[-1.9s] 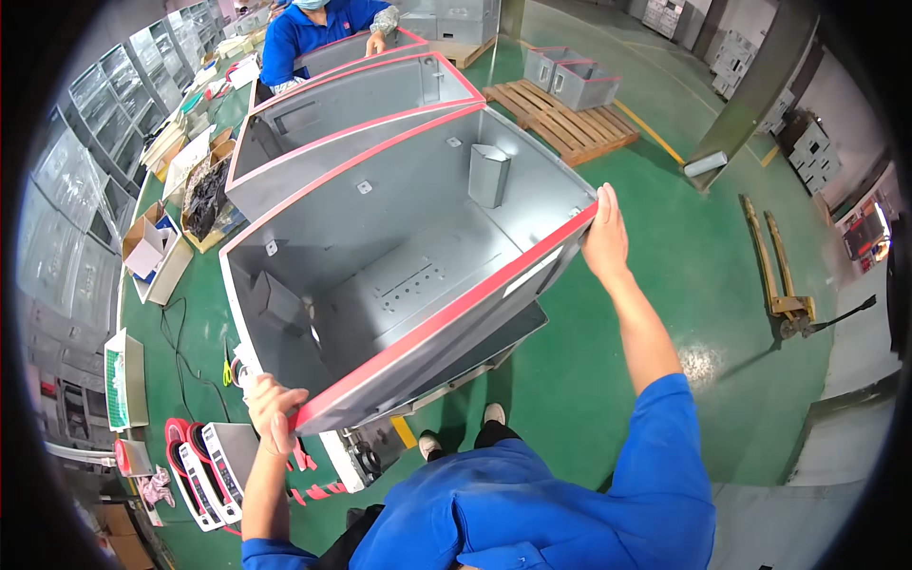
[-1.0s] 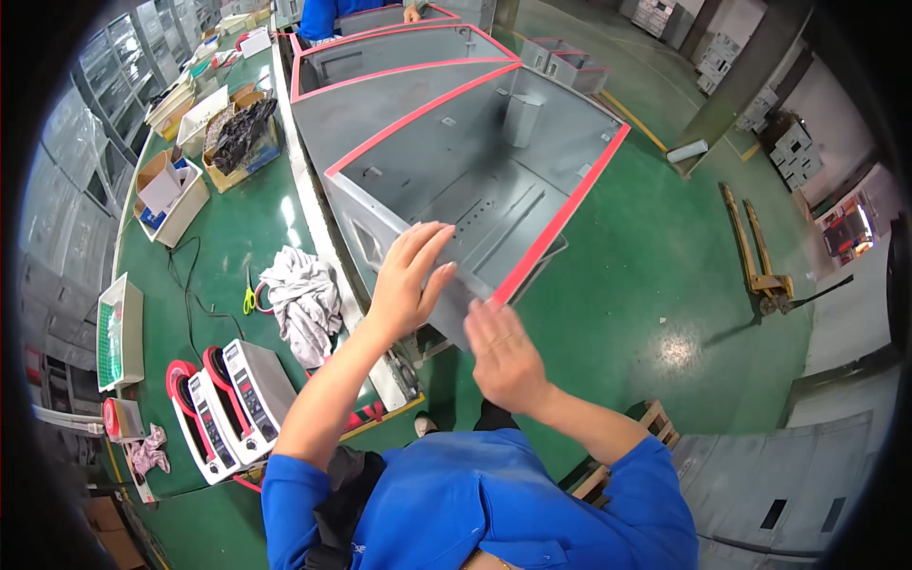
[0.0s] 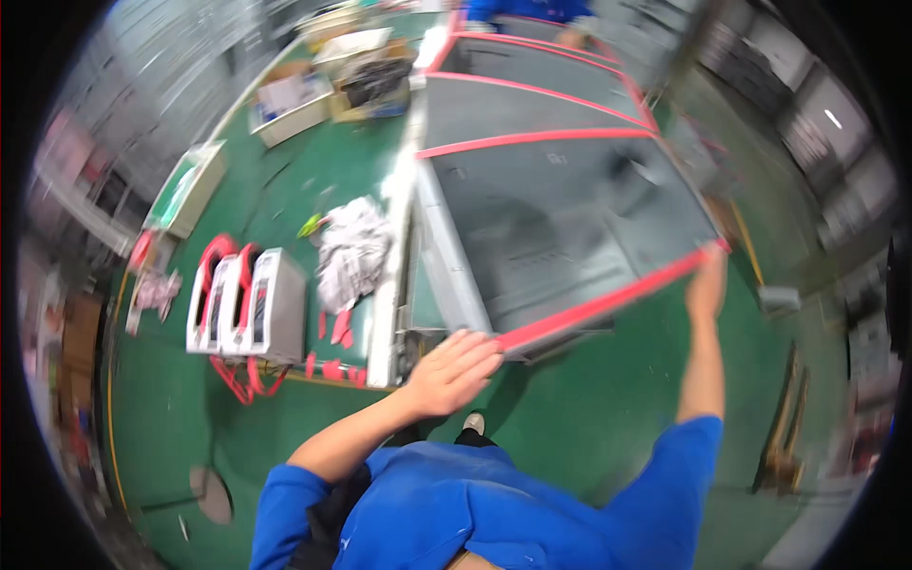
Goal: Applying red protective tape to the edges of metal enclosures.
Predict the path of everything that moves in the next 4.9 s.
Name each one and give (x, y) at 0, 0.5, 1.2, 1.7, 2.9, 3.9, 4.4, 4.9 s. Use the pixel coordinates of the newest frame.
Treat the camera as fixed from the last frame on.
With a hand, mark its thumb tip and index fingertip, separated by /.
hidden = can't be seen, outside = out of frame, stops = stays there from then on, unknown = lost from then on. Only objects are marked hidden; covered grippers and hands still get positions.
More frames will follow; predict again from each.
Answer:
red tape strip: (258, 379) (258, 379) (341, 418) (419, 436) (473, 224) (466, 247) stops
left hand: (483, 380)/(498, 356) (327, 380)/(309, 366) (324, 423)/(325, 423) (403, 430)/(409, 414) (417, 131)/(419, 131) (431, 144)/(427, 146) stops
right hand: (706, 260)/(710, 246) (639, 365)/(649, 357) (384, 452)/(386, 421) (457, 446)/(458, 440) (551, 338)/(558, 338) (515, 349)/(518, 358) stops

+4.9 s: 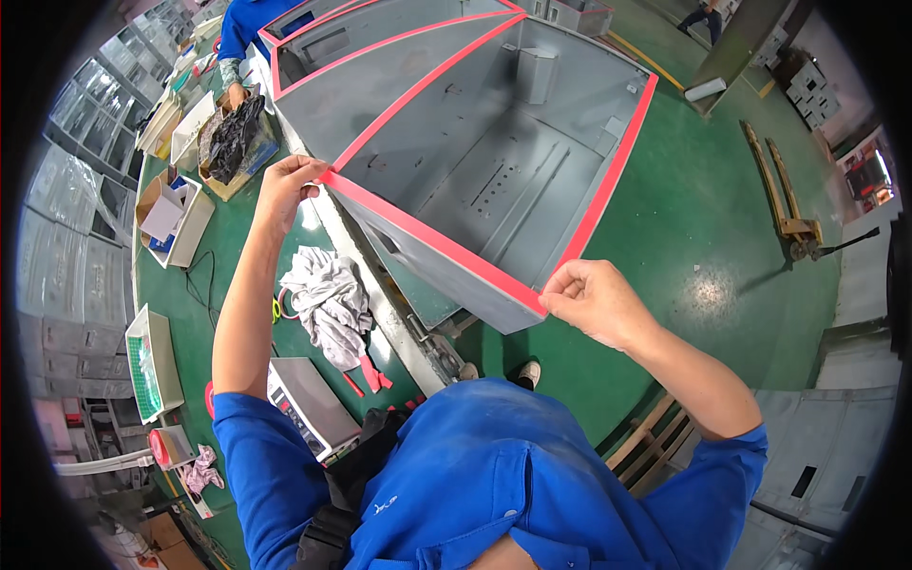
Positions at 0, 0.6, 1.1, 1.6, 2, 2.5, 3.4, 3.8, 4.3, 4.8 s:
left hand: (321, 165)/(323, 166) (321, 165)/(323, 166) (321, 165)/(323, 166) (322, 165)/(323, 167) (325, 164)/(324, 167) (326, 165)/(323, 168) (325, 166)/(324, 168) (326, 167)/(325, 168) (334, 170)/(335, 170) (341, 167)/(339, 167)
right hand: (548, 299)/(551, 301) (548, 300)/(551, 300) (548, 301)/(552, 300) (544, 301)/(553, 301) (548, 302)/(554, 302) (548, 303)/(554, 303) (563, 310)/(569, 302) (554, 328)/(549, 301) (536, 330)/(542, 297) (550, 325)/(547, 294)

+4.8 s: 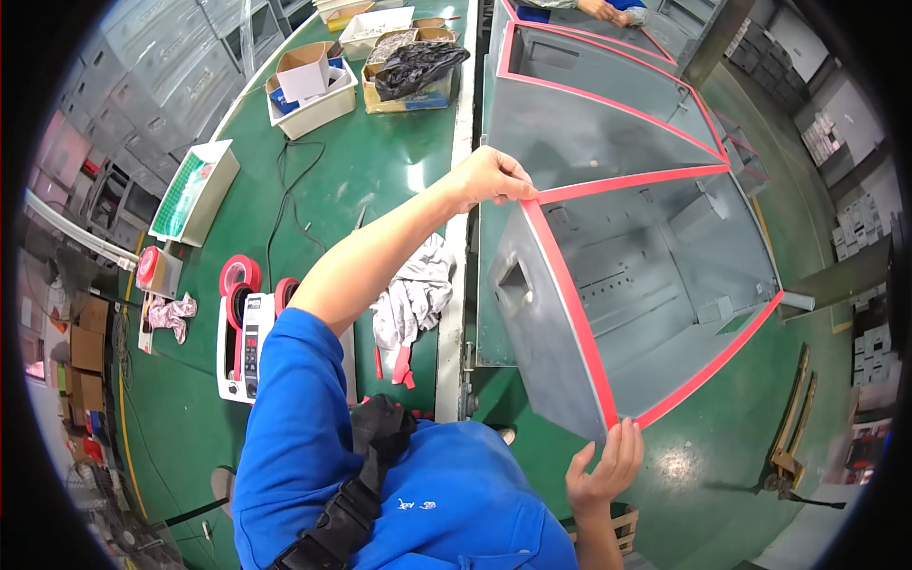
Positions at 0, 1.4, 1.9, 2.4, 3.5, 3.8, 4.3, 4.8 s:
gray metal enclosure: (627, 296) (627, 296) (627, 296) (627, 296) (634, 296) (632, 271) (622, 255) (622, 255)
red tape strip: (574, 306) (573, 305) (575, 307) (576, 311) (580, 323) (580, 339) stops
left hand: (532, 194)/(529, 192) (533, 198)/(528, 195) (533, 197)/(528, 196) (530, 192)/(531, 181) (523, 186)/(525, 192) (479, 188)/(486, 189) (515, 323)/(512, 303) (537, 364)/(538, 342)

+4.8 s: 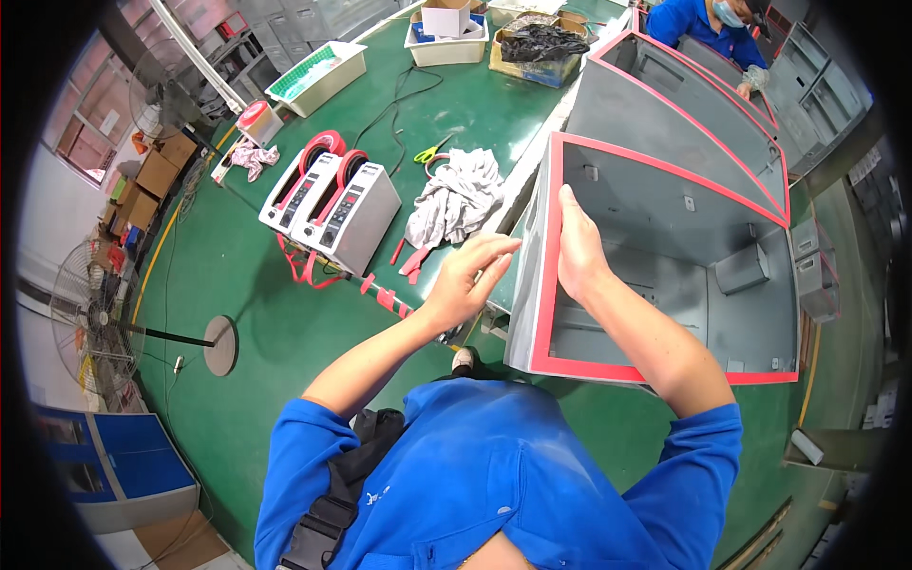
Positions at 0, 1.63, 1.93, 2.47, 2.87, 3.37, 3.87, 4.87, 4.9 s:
red tape strip: (316, 276) (316, 276) (316, 276) (316, 276) (316, 276) (318, 266) (364, 337) (749, 415) (755, 410)
left hand: (508, 264)/(517, 245) (540, 167)/(562, 135) (533, 173)/(543, 133) (458, 297)/(460, 262) (419, 330)/(422, 300) (326, 272)/(322, 265) (362, 339)/(367, 340) (672, 440)/(672, 437) (681, 436)/(681, 433)
right hand: (571, 186)/(540, 190) (648, 273)/(619, 248) (584, 192)/(581, 167) (511, 234)/(529, 176) (502, 404)/(516, 331) (521, 325)/(521, 296) (485, 210)/(501, 182) (782, 394)/(786, 388) (786, 388)/(790, 382)

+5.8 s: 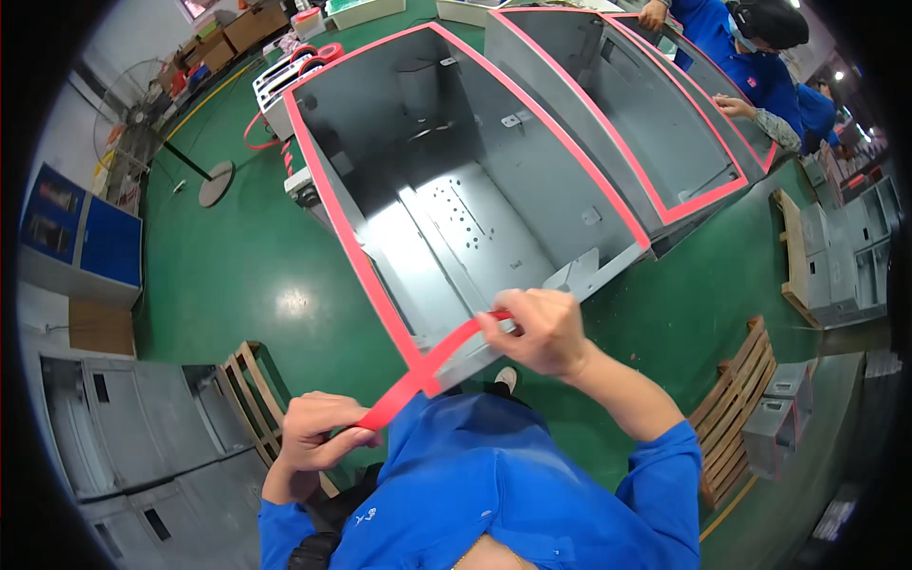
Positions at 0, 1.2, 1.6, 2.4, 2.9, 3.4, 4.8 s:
red tape strip: (425, 368) (531, 305) (537, 306) (542, 317) stops
left hand: (374, 433)/(379, 422) (353, 350)/(349, 350) (358, 356)/(352, 359) (365, 373)/(354, 375) stops
right hand: (487, 316)/(506, 316) (655, 250)/(655, 248) (647, 249)/(647, 250) (634, 257)/(639, 256) stops

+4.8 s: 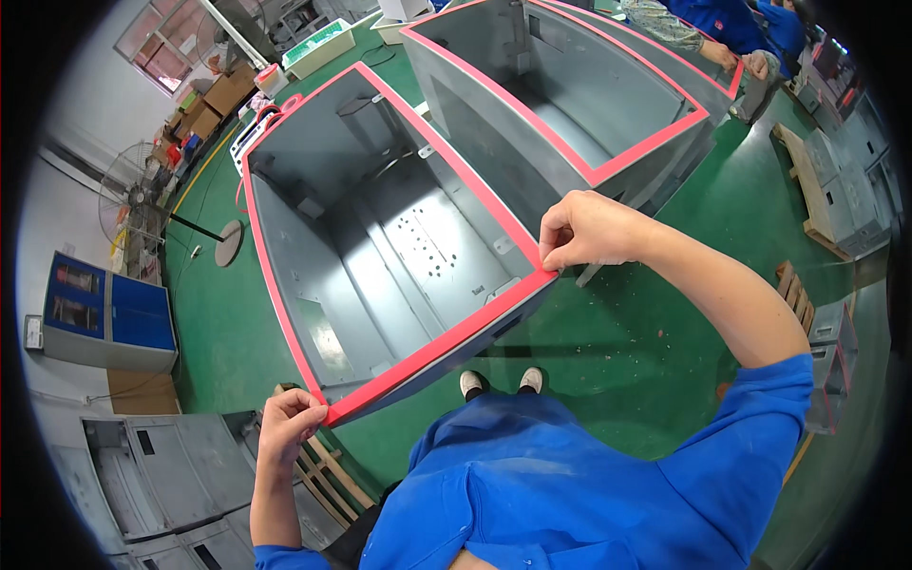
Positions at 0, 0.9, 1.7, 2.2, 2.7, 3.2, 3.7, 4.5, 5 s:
red tape strip: (442, 345) (435, 355) (434, 366) (436, 366) (437, 365) (482, 344) (451, 366) (456, 369) (446, 367)
left hand: (323, 409)/(316, 411) (328, 413)/(323, 416) (340, 414)/(341, 419) (342, 416)/(341, 421) (347, 418)/(341, 421) (333, 411)/(326, 406) (359, 439)/(364, 417) (342, 427)/(359, 429) (348, 430)/(357, 429)
right hand: (554, 263)/(556, 259) (555, 258)/(552, 255) (575, 255)/(572, 251) (578, 256)/(575, 251) (578, 255)/(575, 252) (580, 256)/(577, 252) (573, 267)/(570, 268) (591, 280)/(579, 271) (557, 296)/(547, 292)

